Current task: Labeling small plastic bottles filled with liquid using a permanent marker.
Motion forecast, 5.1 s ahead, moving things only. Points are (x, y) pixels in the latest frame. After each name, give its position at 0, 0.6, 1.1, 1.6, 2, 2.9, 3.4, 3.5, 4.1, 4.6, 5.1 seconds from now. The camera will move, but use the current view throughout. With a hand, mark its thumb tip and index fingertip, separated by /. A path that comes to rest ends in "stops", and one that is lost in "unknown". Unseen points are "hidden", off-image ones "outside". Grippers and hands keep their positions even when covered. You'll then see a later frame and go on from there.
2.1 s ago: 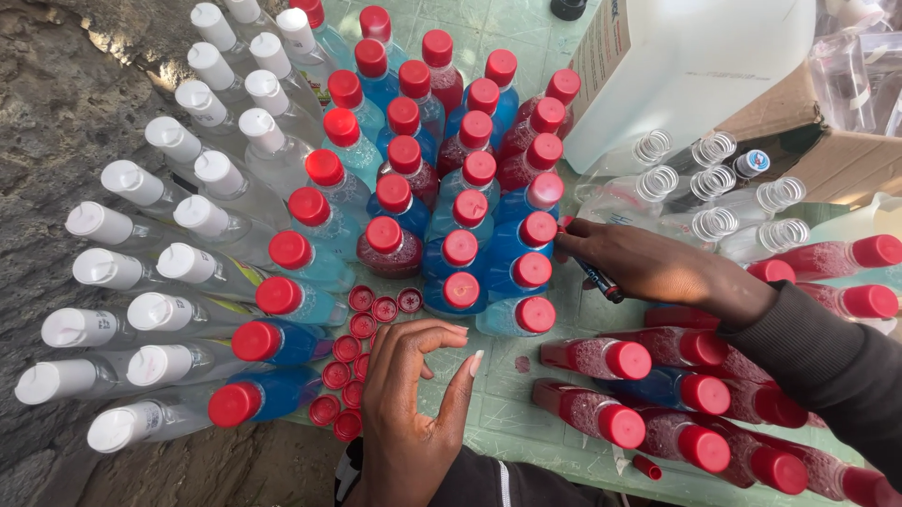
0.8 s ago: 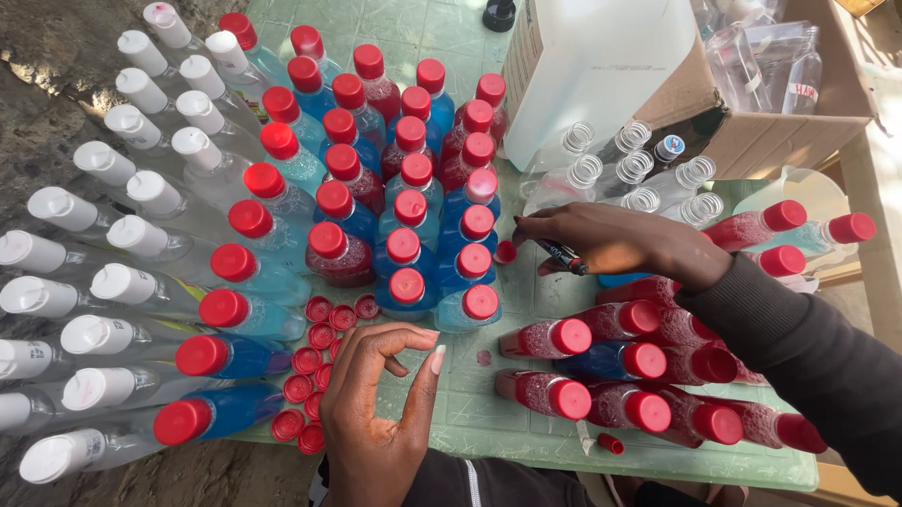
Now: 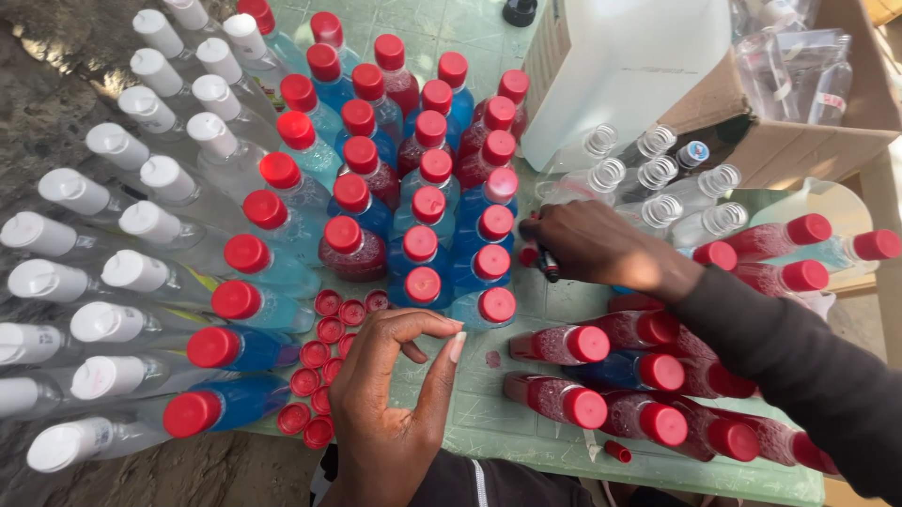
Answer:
red permanent marker: (547, 262) (597, 328) (432, 439) (392, 437) (403, 439) (508, 497) (884, 455) (887, 446) (768, 288) (757, 310) (866, 385)
loose red bottle cap: (528, 258) (518, 362) (388, 416) (368, 420) (377, 423) (387, 417) stops
left hand: (454, 341)/(452, 338) (350, 356)/(336, 333) (302, 358)/(329, 335) (276, 385)/(280, 359) (325, 463)/(296, 458) (402, 338)/(391, 357) (668, 423)/(654, 315) (661, 419)/(650, 322) (659, 414)/(643, 330) (657, 422)/(638, 326) (602, 363)/(600, 320)
right hand: (549, 261)/(539, 243) (537, 392)/(524, 325) (427, 441)/(395, 406) (403, 424)/(382, 413) (406, 431)/(394, 416) outside/(433, 471) (821, 381)/(804, 354) (829, 365)/(823, 346) (722, 267)/(750, 233) (706, 281)/(740, 244) (787, 313)/(813, 295)

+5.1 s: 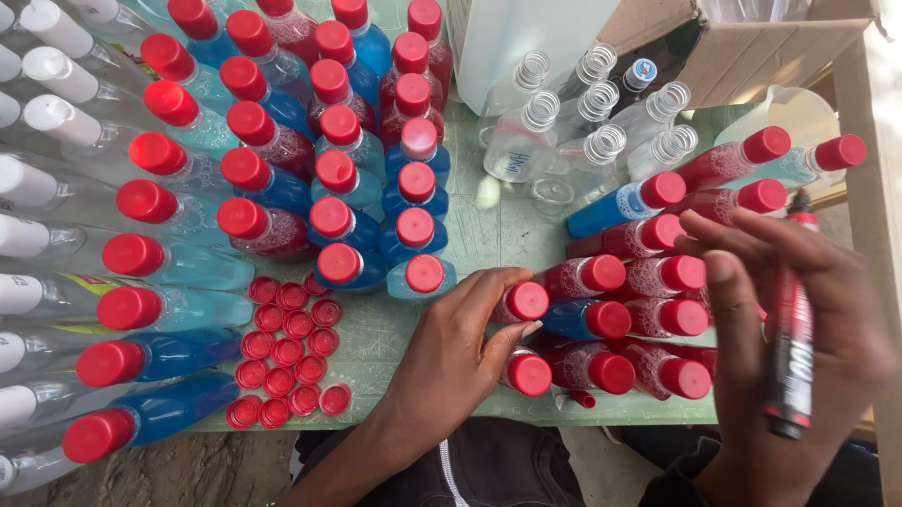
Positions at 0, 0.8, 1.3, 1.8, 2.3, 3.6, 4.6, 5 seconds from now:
red permanent marker: (792, 321) (776, 372) (724, 383) (842, 406) (726, 422) (743, 418) (734, 423) (767, 418)
red-capped bottle of red liquid: (507, 303) (553, 270) (579, 294) (600, 280) (607, 282) stops
left hand: (535, 322)/(530, 276) (508, 258)/(537, 156) (491, 234)/(630, 232) (524, 235)/(681, 267) (561, 256)/(623, 239) (569, 269)/(581, 310) (566, 269)/(590, 305) (569, 272)/(580, 313)
right hand: (711, 249)/(739, 225) (719, 344)/(688, 263) (592, 388)/(698, 284) outside/(802, 309) (656, 370)/(691, 351) (667, 366)/(682, 337) (657, 365)/(677, 341) (694, 371)/(700, 343)

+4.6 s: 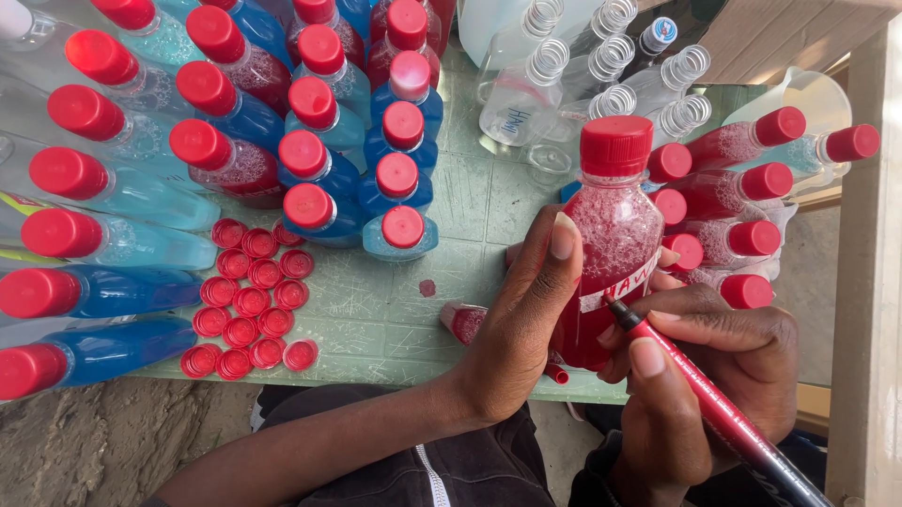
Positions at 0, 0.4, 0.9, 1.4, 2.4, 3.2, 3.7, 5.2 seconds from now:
red permanent marker: (726, 414) (761, 412) (751, 409) (761, 408) (783, 404) (769, 405) (774, 400) (782, 405)
left hand: (565, 232)/(585, 277) (567, 236)/(573, 285) (570, 237)/(573, 284) (573, 240)/(589, 283) (569, 236)/(573, 283) (573, 235)/(602, 268) (571, 239)/(596, 278) (570, 243)/(583, 290)
right hand: (650, 347)/(673, 324) (689, 356)/(697, 328) (672, 348)/(686, 324) (683, 340)/(695, 321) (715, 346)/(719, 328) (693, 335)/(705, 321) (706, 333)/(711, 322) (720, 340)/(724, 324)

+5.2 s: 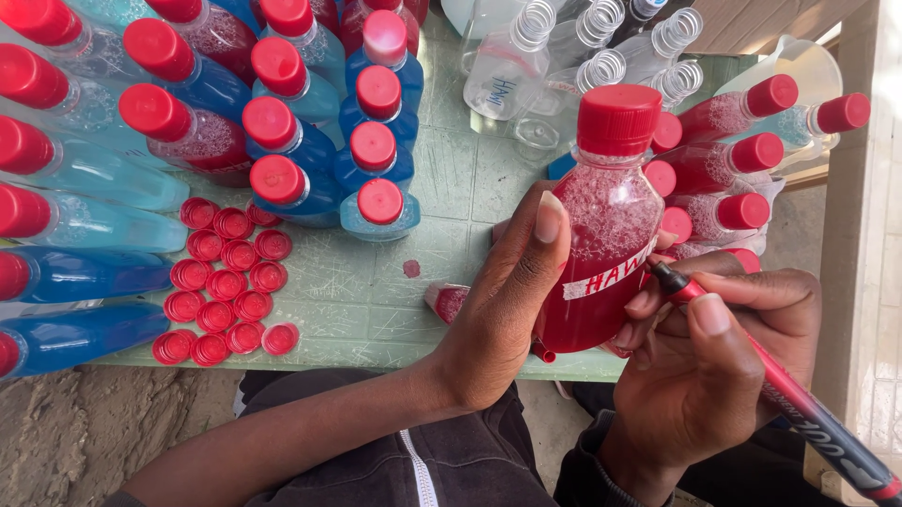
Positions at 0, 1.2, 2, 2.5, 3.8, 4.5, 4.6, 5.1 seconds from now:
red permanent marker: (772, 377) (771, 372) (796, 396) (816, 356) (760, 310) (737, 309) (736, 310) (745, 326)
red-capped bottle of red liquid: (602, 232) (600, 232) (597, 235) (545, 231) (297, 261) (270, 254) (270, 254) (284, 248)
left hand: (553, 211)/(568, 263) (551, 217)/(564, 267) (543, 216)/(554, 271) (580, 280)/(634, 202) (325, 283)/(302, 235) (325, 282)/(213, 201) (330, 276)/(200, 196) (317, 244)/(261, 219)
right hand: (710, 312)/(713, 296) (716, 300)/(715, 293) (735, 318)/(731, 307) (815, 332)/(805, 294) (762, 318)/(758, 271) (729, 314)/(734, 269) (729, 313)/(734, 268) (730, 307)/(729, 271)

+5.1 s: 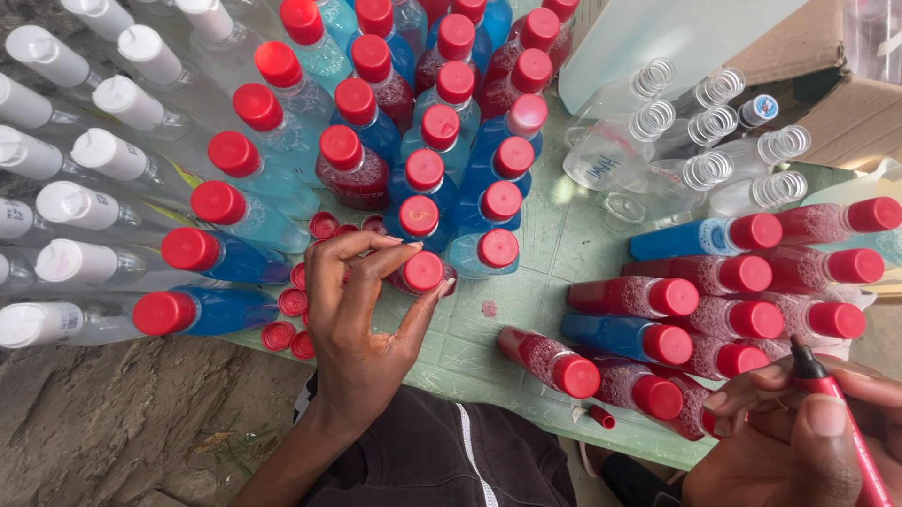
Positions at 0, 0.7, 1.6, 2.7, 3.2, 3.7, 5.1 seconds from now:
red permanent marker: (843, 430) (851, 449) (884, 487) hidden outside outside outside
red-capped bottle of red liquid: (545, 359) (545, 359) (567, 367) (802, 412) outside (823, 306) (824, 341)
left hand: (445, 275)/(413, 247) (460, 280)/(417, 245) (559, 391)/(581, 348) (750, 491)/(804, 323) outside (762, 215)/outside (796, 297)/(802, 340)
right hand: (831, 407)/(826, 374) (822, 406)/(838, 382) (848, 425)/(862, 407) (846, 467)/(756, 350) outside outside (847, 412)/(867, 403)

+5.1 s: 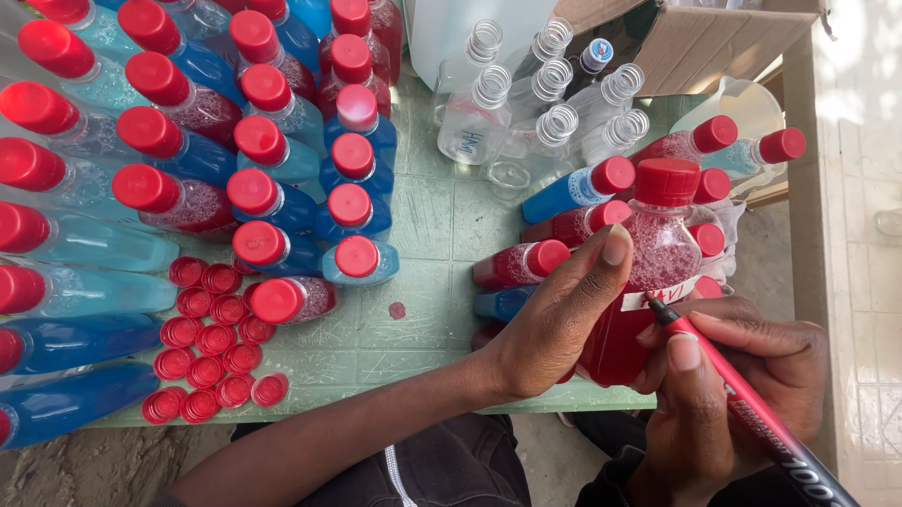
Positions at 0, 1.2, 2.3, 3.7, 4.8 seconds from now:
red permanent marker: (747, 404) (746, 410) (746, 413) (762, 416) (771, 422)

